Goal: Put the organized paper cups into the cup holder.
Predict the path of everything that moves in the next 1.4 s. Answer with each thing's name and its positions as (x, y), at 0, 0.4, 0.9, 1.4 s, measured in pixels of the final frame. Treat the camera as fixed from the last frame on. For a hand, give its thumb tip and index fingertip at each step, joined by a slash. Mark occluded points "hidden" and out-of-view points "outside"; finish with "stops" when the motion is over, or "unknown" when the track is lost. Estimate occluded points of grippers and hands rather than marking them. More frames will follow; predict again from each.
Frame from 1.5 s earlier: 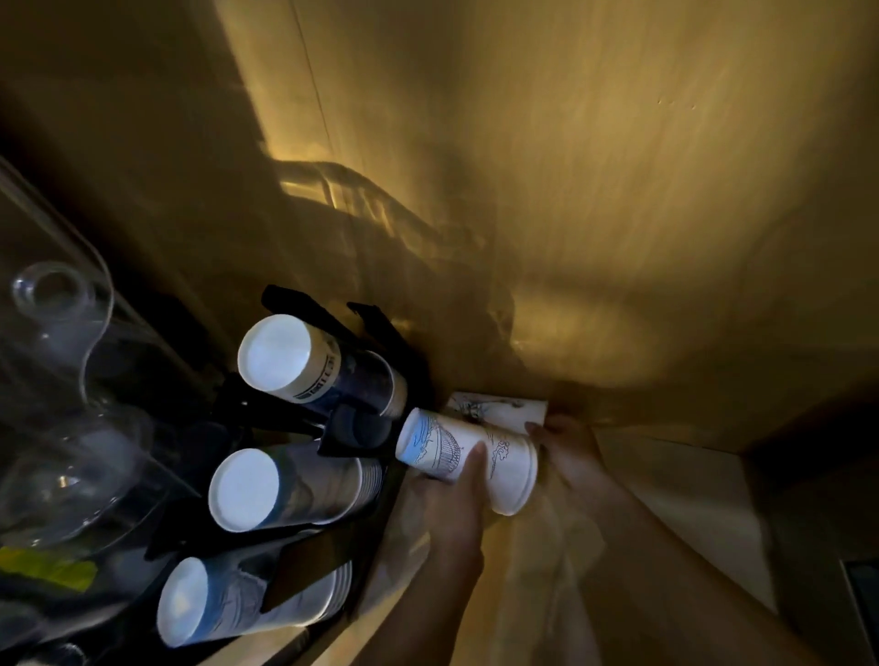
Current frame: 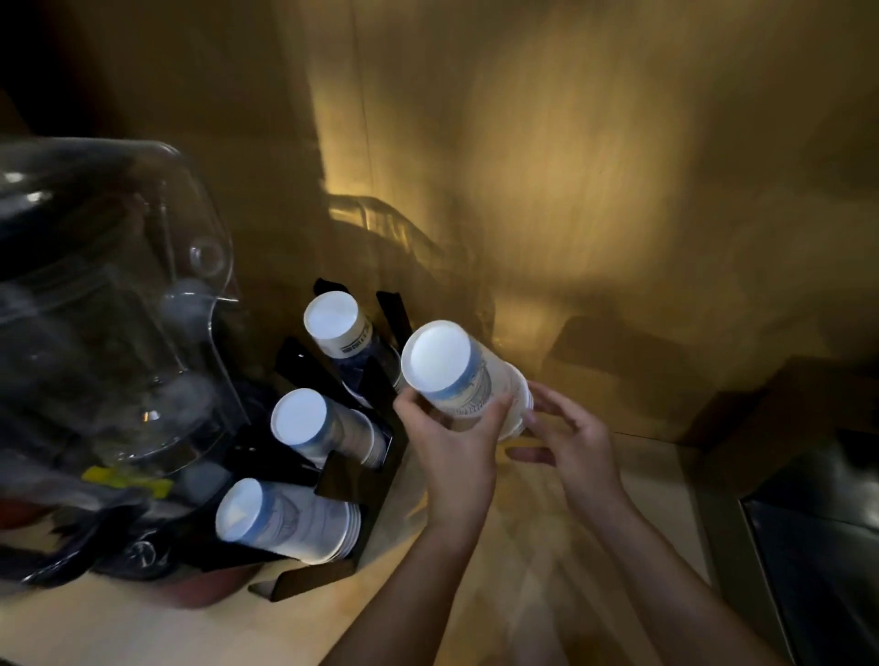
stack of white and blue paper cups: (466, 380) (306, 357) (287, 400) (299, 420)
left hand: (508, 395)/(429, 370) (364, 380)/(259, 350) (314, 429)/(226, 363) (307, 426)/(297, 406)
right hand: (522, 411)/(524, 383) (372, 400)/(370, 374) (308, 433)/(317, 398) (313, 438)/(297, 390)

